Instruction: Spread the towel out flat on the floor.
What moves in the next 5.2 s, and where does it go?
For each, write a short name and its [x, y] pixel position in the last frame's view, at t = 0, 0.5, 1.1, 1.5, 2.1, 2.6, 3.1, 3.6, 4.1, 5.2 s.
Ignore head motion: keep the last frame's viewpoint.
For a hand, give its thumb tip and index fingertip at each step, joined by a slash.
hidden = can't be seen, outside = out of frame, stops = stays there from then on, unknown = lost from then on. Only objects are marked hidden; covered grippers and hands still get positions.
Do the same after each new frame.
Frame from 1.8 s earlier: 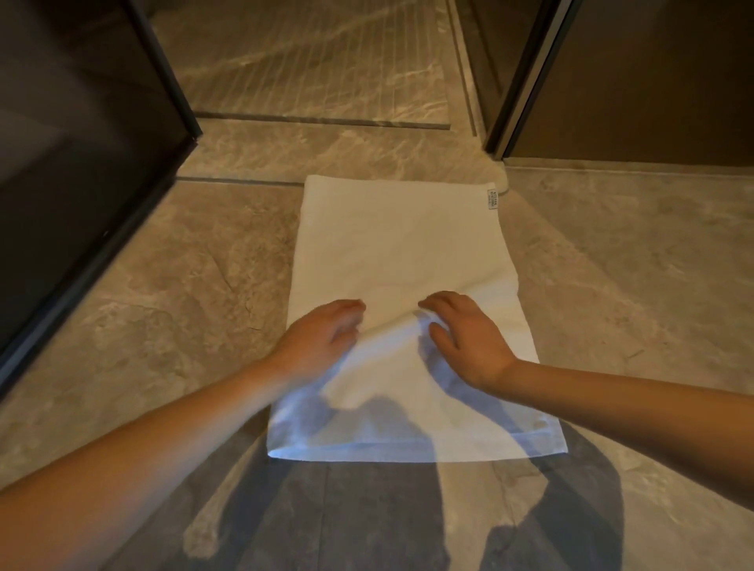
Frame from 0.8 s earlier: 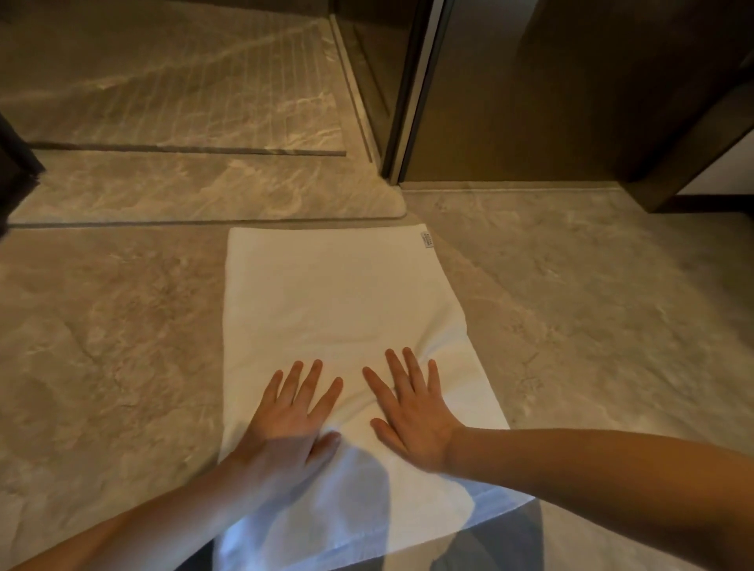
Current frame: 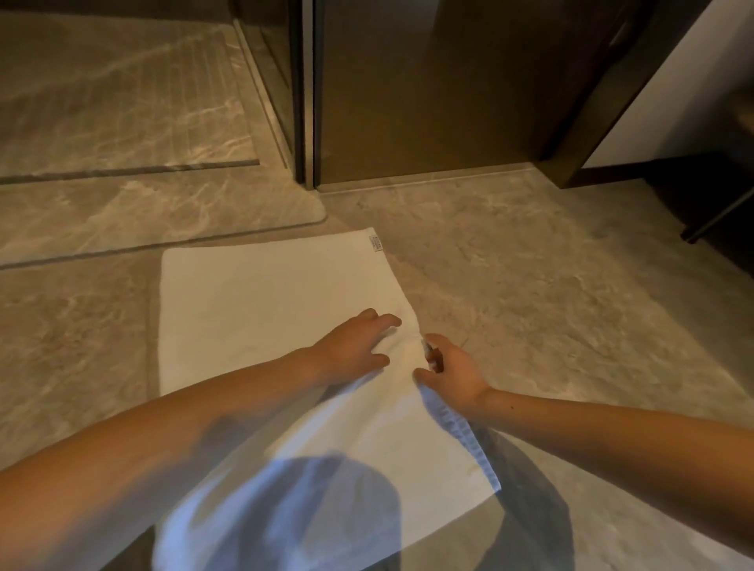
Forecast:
white towel: [300, 394] [304, 386] [310, 382] [298, 378] [258, 389] [94, 410] [99, 414] [137, 409] [134, 423] [186, 400]
left hand: [387, 358]/[398, 322] [411, 307]/[422, 309] [383, 316]/[397, 291] [333, 328]/[350, 279] [157, 330]/[188, 262] outside outside outside [64, 431]/[54, 384] [30, 473]/[16, 423]
right hand: [414, 369]/[421, 342] [419, 370]/[406, 352] [408, 370]/[386, 351] [383, 405]/[349, 365] [210, 459]/[134, 392] outside outside outside [122, 371]/[120, 331] [174, 374]/[184, 330]

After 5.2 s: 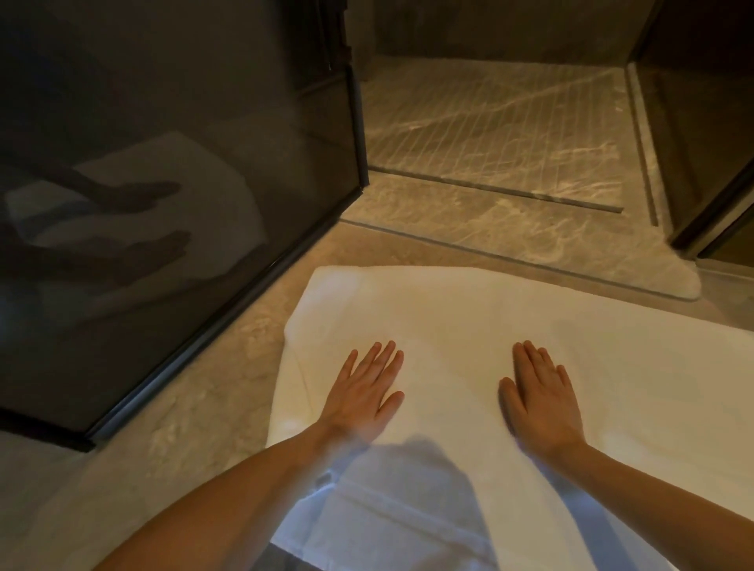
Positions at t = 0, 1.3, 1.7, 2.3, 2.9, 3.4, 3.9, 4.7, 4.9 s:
white towel: [507, 406] [513, 377] [502, 372] [488, 370] [496, 361] [503, 367] [499, 362] [506, 382] [511, 393]
left hand: [399, 387]/[399, 347] [380, 281]/[387, 274] [368, 286]/[362, 267] [347, 287]/[315, 277] [339, 283]/[346, 254] [414, 299]/[415, 271] [375, 279]/[370, 255] [334, 324]/[327, 295] [355, 328]/[346, 297]
right hand: [508, 379]/[518, 344] [449, 349]/[459, 315] stops

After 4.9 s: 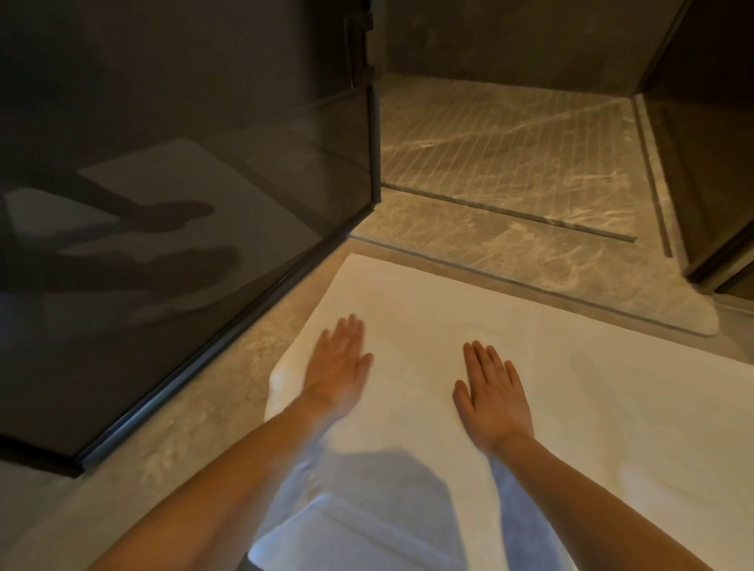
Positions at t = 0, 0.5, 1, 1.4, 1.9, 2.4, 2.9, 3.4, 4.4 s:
white towel: [530, 430] [529, 430] [495, 430] [496, 441] stops
left hand: [365, 351]/[357, 317] [404, 418]/[400, 380] [311, 417]/[300, 375] [345, 448]/[339, 401] [309, 451]/[299, 401] [418, 362]/[420, 326] [438, 358]/[440, 330] [456, 341]/[458, 310] [462, 344]/[462, 312]
right hand: [462, 379]/[472, 343] [432, 396]/[436, 359] [434, 397]/[438, 360] [431, 398]/[437, 360] [410, 400]/[417, 362] [434, 363]/[444, 332] [549, 382]/[567, 353] [471, 329]/[477, 302] [610, 355]/[630, 334]

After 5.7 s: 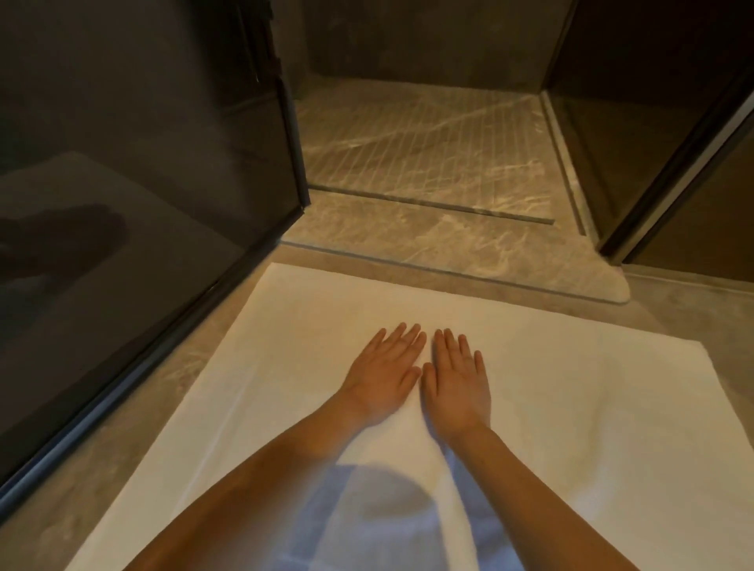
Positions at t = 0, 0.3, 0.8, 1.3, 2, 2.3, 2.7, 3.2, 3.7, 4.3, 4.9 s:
left hand: [413, 363]/[418, 329] [344, 320]/[343, 293] [356, 404]/[364, 369] [355, 408]/[362, 370] [354, 487]/[363, 439] [356, 487]/[365, 439] [406, 565]/[415, 508] [206, 535]/[195, 472] [457, 458]/[459, 398] [521, 419]/[509, 387] [542, 378]/[542, 341]
right hand: [430, 362]/[442, 329] [429, 368]/[442, 335] [428, 369]/[441, 337] [419, 432]/[434, 391] [377, 475]/[391, 428] [519, 545]/[534, 489] [428, 536]/[439, 479] [432, 538]/[447, 480] [474, 481]/[489, 434] [562, 434]/[567, 395] [612, 392]/[623, 361]

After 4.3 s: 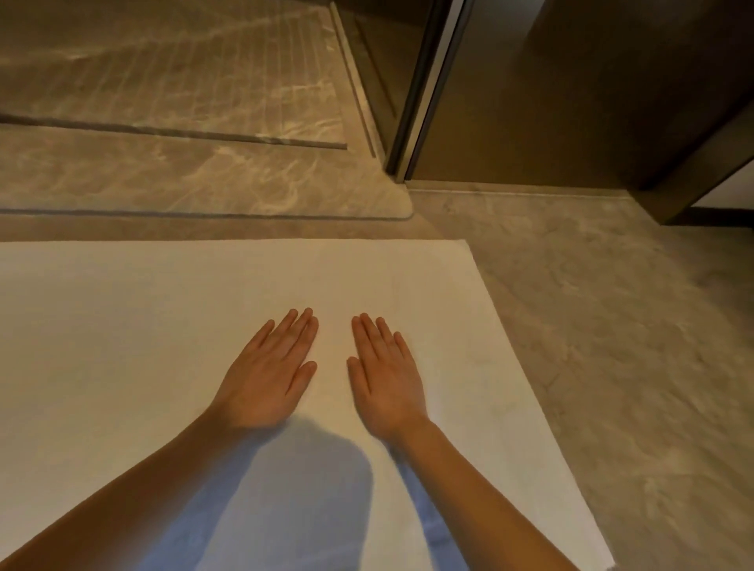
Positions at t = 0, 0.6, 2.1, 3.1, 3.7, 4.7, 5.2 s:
left hand: [312, 355]/[307, 324] [329, 308]/[328, 270] [345, 400]/[348, 361] [340, 478]/[345, 422] [340, 477]/[345, 423] [228, 442]/[238, 390] [215, 387]/[215, 338]
right hand: [354, 355]/[358, 316] [391, 303]/[400, 271] [387, 391]/[389, 348] [446, 457]/[458, 410] [489, 459]/[506, 413] [247, 421]/[252, 372] [247, 367]/[259, 322]

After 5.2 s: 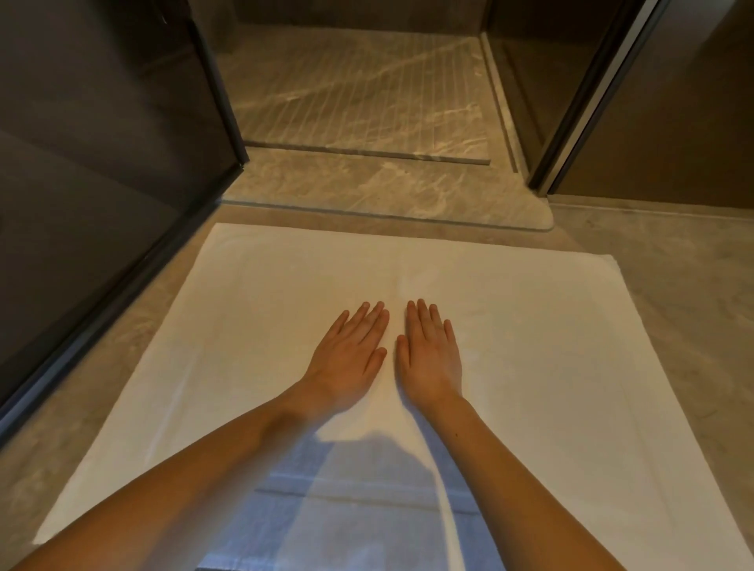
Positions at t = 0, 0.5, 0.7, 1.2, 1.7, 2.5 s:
left hand: [381, 343]/[384, 306] [388, 316]/[389, 284] [388, 316]/[387, 284] [386, 385]/[388, 349] [379, 421]/[382, 378] [376, 443]/[383, 398]
right hand: [405, 333]/[415, 300] [416, 311]/[423, 282] [418, 312]/[425, 282] [412, 370]/[421, 333] [405, 406]/[414, 366] [419, 436]/[421, 394]

